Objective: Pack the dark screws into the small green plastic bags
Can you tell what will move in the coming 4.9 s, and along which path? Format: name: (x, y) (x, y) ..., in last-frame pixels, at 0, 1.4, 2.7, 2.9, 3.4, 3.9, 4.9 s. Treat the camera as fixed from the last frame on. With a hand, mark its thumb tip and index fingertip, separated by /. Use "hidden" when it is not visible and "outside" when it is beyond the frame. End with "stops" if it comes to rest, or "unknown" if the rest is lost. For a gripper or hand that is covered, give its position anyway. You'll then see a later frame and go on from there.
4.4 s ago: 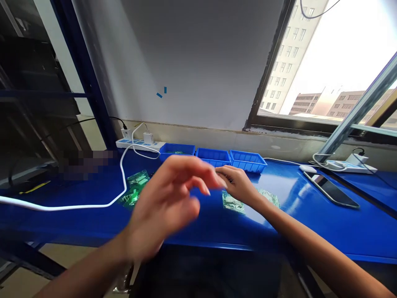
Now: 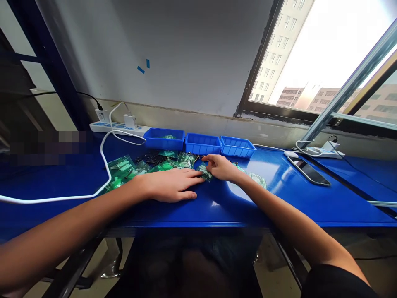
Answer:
small green plastic bag: (205, 172) (198, 165) (194, 174) (194, 173) (206, 178) (204, 184) (210, 189)
left hand: (197, 196)/(205, 182) (196, 196)/(205, 182) (195, 194)/(201, 187) (196, 195)/(203, 186) (214, 226)/(219, 218) (241, 292)/(240, 294) (206, 203)/(210, 194)
right hand: (210, 169)/(199, 161) (205, 156)/(200, 159) (196, 168)/(193, 172) (196, 164)/(194, 166) (197, 167)/(193, 165) (97, 257)/(105, 225) (197, 169)/(193, 169)

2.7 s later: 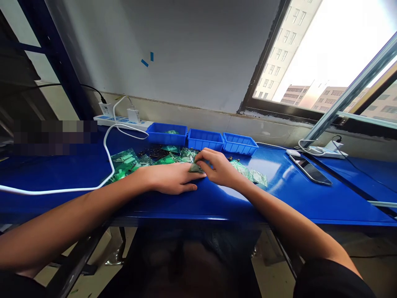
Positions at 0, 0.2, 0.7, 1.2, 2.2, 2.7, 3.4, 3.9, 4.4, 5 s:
small green plastic bag: (197, 168) (197, 167) (209, 173) (206, 178) (213, 183) (202, 157) (198, 161) (198, 160) (197, 160) (194, 157)
left hand: (197, 188)/(203, 182) (198, 188)/(205, 181) (216, 218)/(220, 211) (240, 280)/(239, 283) (208, 196)/(212, 189) (201, 150)/(200, 154) (197, 153)/(197, 151) (197, 152)/(197, 152) (198, 151)/(196, 154) (195, 146)/(191, 149)
right hand: (199, 162)/(196, 166) (199, 158)/(197, 161) (200, 162)/(196, 160) (106, 241)/(112, 213) (199, 164)/(196, 164) (208, 142)/(200, 154) (201, 149)/(199, 158) (199, 152)/(201, 158) (198, 152)/(201, 159) (199, 150)/(204, 160)

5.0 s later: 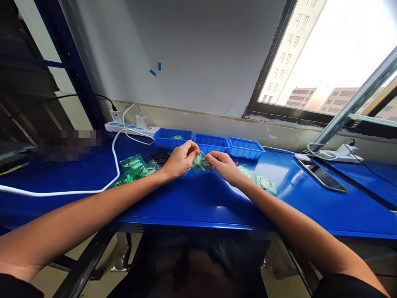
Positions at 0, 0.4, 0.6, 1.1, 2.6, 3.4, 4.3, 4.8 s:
small green plastic bag: (200, 162) (199, 162) (199, 163) (203, 162) (201, 162) (198, 154) (203, 158) (200, 158)
left hand: (201, 151)/(197, 154) (200, 152)/(197, 154) (201, 153)/(198, 155) (201, 154)/(200, 153) (203, 154)/(200, 156) (198, 143)/(195, 143) (203, 155)/(202, 153) (204, 149)/(202, 154)
right hand: (205, 155)/(210, 165) (201, 160)/(204, 162) (197, 168)/(205, 167) (207, 157)/(206, 159) (207, 158)/(207, 160) (206, 157)/(205, 158) (208, 153)/(210, 160) (204, 158)/(205, 159)

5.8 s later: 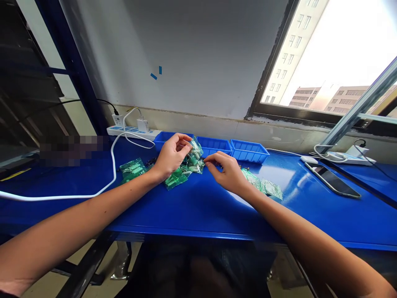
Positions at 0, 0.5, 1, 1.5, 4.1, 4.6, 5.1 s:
small green plastic bag: (195, 150) (208, 155) (200, 160) (208, 159) hidden (215, 172) (199, 149)
left hand: (194, 147)/(193, 142) (206, 164)/(207, 165) (204, 151)/(197, 158) (200, 159)/(203, 160) unknown
right hand: (207, 162)/(203, 165) (209, 158)/(209, 161) (212, 164)/(203, 161) (213, 150)/(208, 162) unknown

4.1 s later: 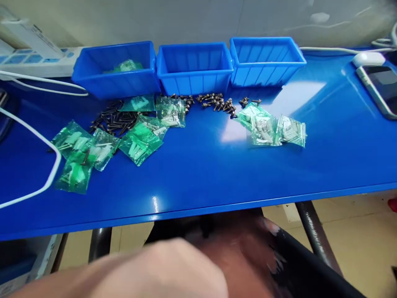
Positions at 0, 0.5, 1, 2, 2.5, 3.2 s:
small green plastic bag: hidden (202, 134) (158, 88) (185, 123) (187, 125) (178, 138)

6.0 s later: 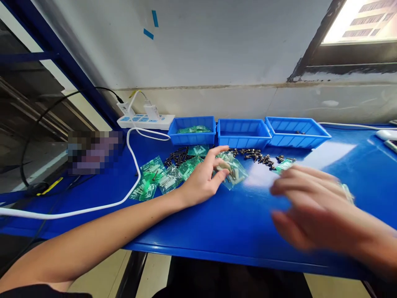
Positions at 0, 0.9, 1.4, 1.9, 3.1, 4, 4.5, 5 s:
small green plastic bag: (231, 171) (227, 186) (234, 177) (232, 166) (234, 183) (255, 149) (250, 163) (250, 165)
left hand: (227, 173)/(231, 152) (221, 178)/(228, 196) (223, 185)/(233, 196) (238, 185)/(237, 171) (227, 180)/(230, 185) (251, 148)/(253, 153) (256, 171)/(256, 162) (261, 176)/(256, 161)

